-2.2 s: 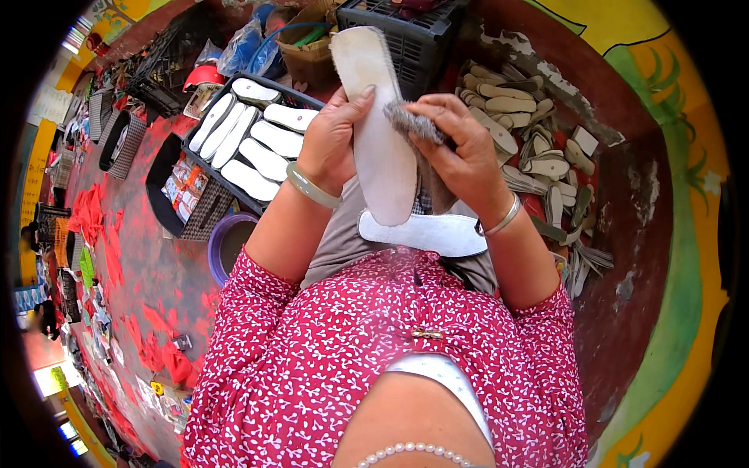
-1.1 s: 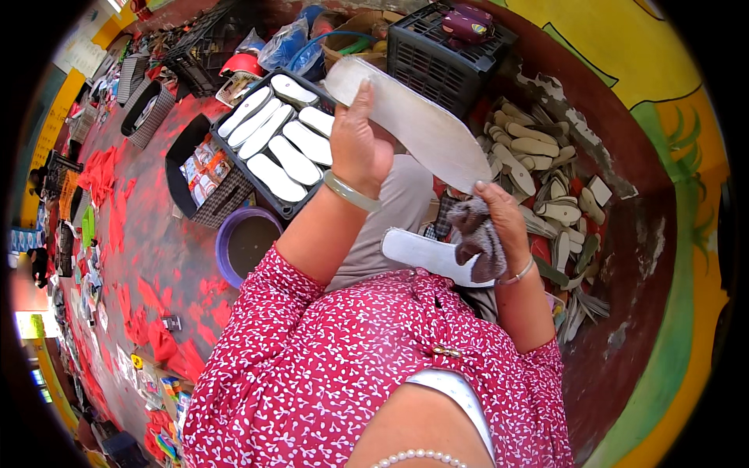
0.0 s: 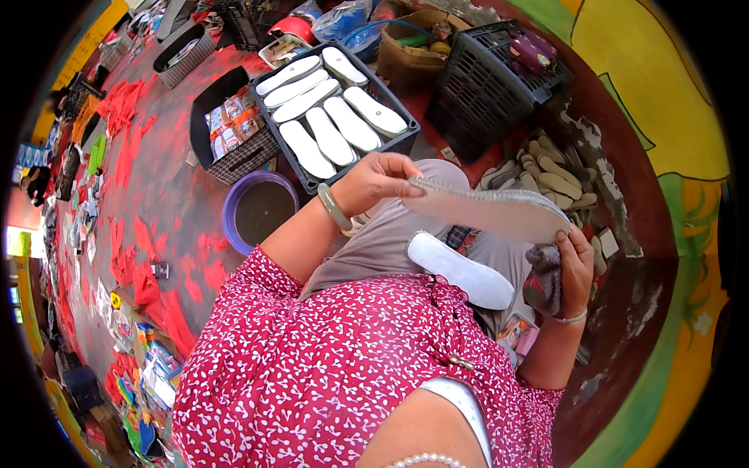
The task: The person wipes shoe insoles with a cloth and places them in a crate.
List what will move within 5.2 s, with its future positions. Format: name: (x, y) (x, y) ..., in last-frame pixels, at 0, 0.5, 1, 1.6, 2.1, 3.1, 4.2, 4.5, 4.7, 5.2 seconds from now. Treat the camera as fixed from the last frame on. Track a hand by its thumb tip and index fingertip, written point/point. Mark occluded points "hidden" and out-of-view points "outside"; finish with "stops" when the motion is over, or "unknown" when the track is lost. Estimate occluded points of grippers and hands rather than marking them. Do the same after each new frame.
plain white insole stack: (489, 211) (445, 195) (362, 170) (327, 119) (338, 125) (352, 125) (357, 121) stops
gray wiping cloth: (543, 276) (512, 254) (504, 260) (495, 266) (504, 272) (488, 283) (529, 295) (562, 308) (569, 331) (555, 325)
left hand: (414, 188)/(421, 180) (396, 197)/(403, 175) (359, 161)/(387, 168) (319, 115)/(319, 111) (336, 120)/(336, 117) (345, 129)/(341, 131) (376, 141)/(354, 119) (365, 133)/(345, 113) (380, 111)/(370, 101) (476, 277)/(478, 253)
right hand: (560, 231)/(551, 224) (516, 216)/(511, 203) (441, 222)/(431, 195) (495, 227)/(494, 197) (513, 243)/(518, 216) (500, 250)/(503, 229) (552, 254)/(552, 241) (590, 265)/(587, 251) (600, 296)/(598, 283) (587, 294)/(583, 282)

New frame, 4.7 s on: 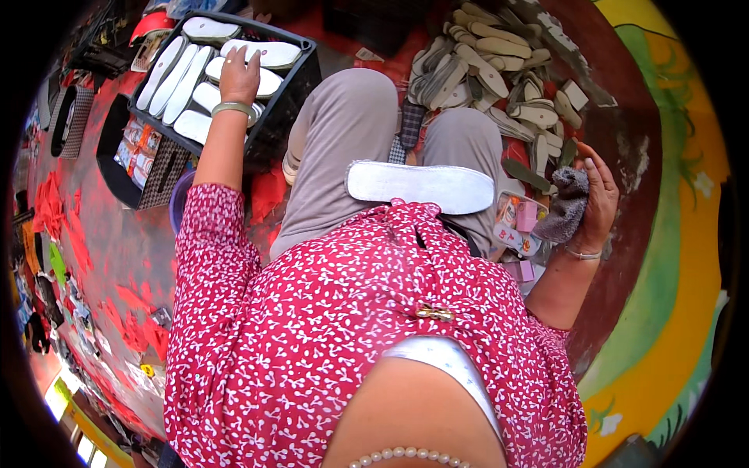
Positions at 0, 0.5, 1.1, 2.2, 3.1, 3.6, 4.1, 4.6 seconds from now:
white insole stack with red sticker: (420, 186) (429, 172) (396, 106) (388, 113) (397, 117) (396, 118) (405, 128) (390, 48)
gray wiping cloth: (564, 204) (546, 198) (483, 166) (444, 114) (466, 106) (463, 110) (503, 135) (480, 144)
left hand: (261, 52)/(248, 48) (439, 173)/(431, 146) (389, 74)/(420, 77) (386, 74)/(411, 87) (398, 84)/(431, 101) (405, 84)/(435, 103) (399, 84)/(440, 113) (344, 33)/(363, 13)
right hand: (587, 158)/(580, 143) (571, 157)/(562, 145) (480, 111)/(473, 83) (429, 66)/(424, 30) (456, 57)/(456, 46) (452, 60)/(447, 41) (483, 85)/(465, 74) (483, 92)/(474, 95)

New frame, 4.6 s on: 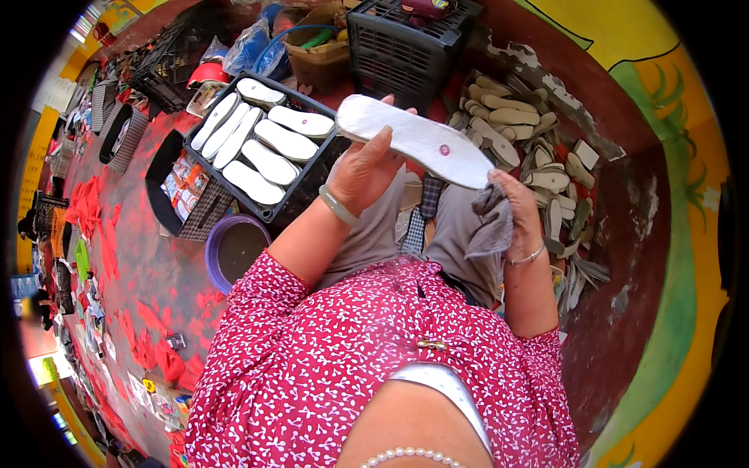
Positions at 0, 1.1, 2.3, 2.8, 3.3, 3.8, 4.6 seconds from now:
white insole stack with red sticker: (414, 139) (397, 130) (426, 180) (393, 133) (382, 120) (452, 149) (440, 151)
gray wiping cloth: (490, 220) (446, 241) (456, 148) (421, 191) (479, 198) (503, 165) (536, 183)
left hand: (379, 124)/(395, 102) (387, 105)/(395, 98) (432, 143)/(450, 152) (380, 97)/(405, 100) (368, 89)/(387, 93) (426, 169)/(426, 154) (411, 168)/(401, 159)
right hand: (494, 173)/(487, 176) (442, 191)/(435, 181) (465, 143)/(464, 131) (438, 216)/(428, 208) (502, 181)/(497, 159) (513, 160)/(521, 128) (537, 173)/(541, 150)

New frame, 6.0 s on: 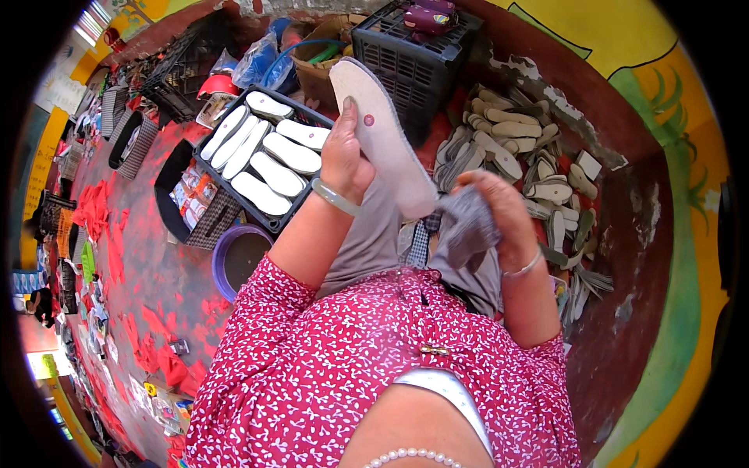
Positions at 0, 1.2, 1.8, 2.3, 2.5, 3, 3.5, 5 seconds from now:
white insole stack with red sticker: (382, 138) (383, 148) (363, 144) (415, 183) (414, 187) (389, 158) (348, 132) (388, 194)
gray wiping cloth: (466, 225) (411, 192) (426, 185) (483, 127) (448, 126) (410, 161) (395, 220) (430, 209)
left hand: (349, 102)/(372, 96) (360, 104)/(382, 99) (330, 102)/(355, 97) (411, 129)/(438, 136) (411, 130)/(435, 135) (372, 106)/(398, 109) (308, 97)/(327, 91) (393, 178)/(394, 171)
right hand: (484, 173)/(467, 173) (437, 218)/(423, 209) (453, 205)/(443, 190) (503, 115)/(506, 96) (471, 103)/(469, 81) (422, 177)/(417, 155) (414, 233)/(403, 221) (434, 166)/(433, 141)

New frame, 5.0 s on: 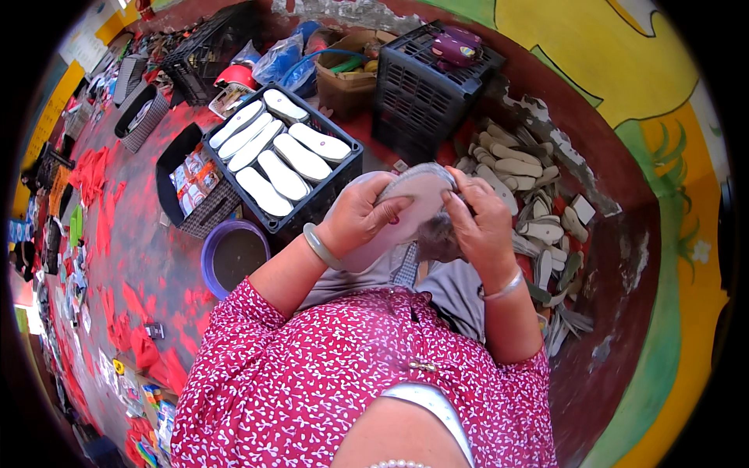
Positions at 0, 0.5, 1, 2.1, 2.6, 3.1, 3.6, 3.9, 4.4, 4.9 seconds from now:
white insole stack with red sticker: (400, 215) (382, 233) (372, 256) (361, 171) (371, 157) (248, 125) (241, 132) stops
gray wiping cloth: (438, 236) (438, 272) (435, 277) (405, 269) (420, 252) (439, 251) (442, 258) (439, 259) (437, 260) (434, 262)
left hand: (408, 201)/(408, 194) (401, 229)/(400, 221) (403, 246)/(398, 239) (333, 127)/(352, 127) (356, 154)/(365, 153) (247, 136)/(250, 134) (240, 140)/(241, 141) (241, 145)/(241, 146) (235, 139)/(237, 139) (232, 138)/(232, 135)
right hand: (448, 196)/(451, 172) (444, 227)/(434, 210) (444, 229)/(435, 218) (399, 227)/(390, 233) (424, 203)/(416, 200) (450, 203)/(442, 204) (444, 221)/(438, 226) (438, 222)/(432, 228) stops

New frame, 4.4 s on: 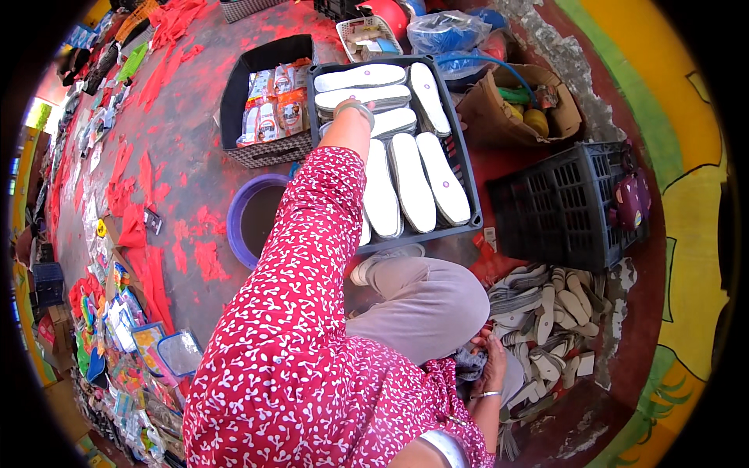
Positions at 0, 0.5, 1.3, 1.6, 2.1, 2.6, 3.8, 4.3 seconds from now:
gray wiping cloth: (470, 360) (467, 359) (466, 360) (462, 362) (460, 368) (462, 365) (472, 372) (500, 427)
left hand: (352, 96)/(354, 97) (351, 96)/(352, 92) (349, 142)/(343, 122) (341, 136)/(340, 123) (347, 144)/(373, 131) (357, 159)/(354, 155) (372, 192)/(369, 170) (368, 197)/(368, 173)
right hand: (491, 334)/(482, 331) (491, 333)/(480, 330) (485, 335)/(474, 333) (482, 337)/(473, 334) (480, 339)/(470, 336) (482, 339)/(471, 334) (518, 360)/(507, 349) (533, 437)/(534, 429)

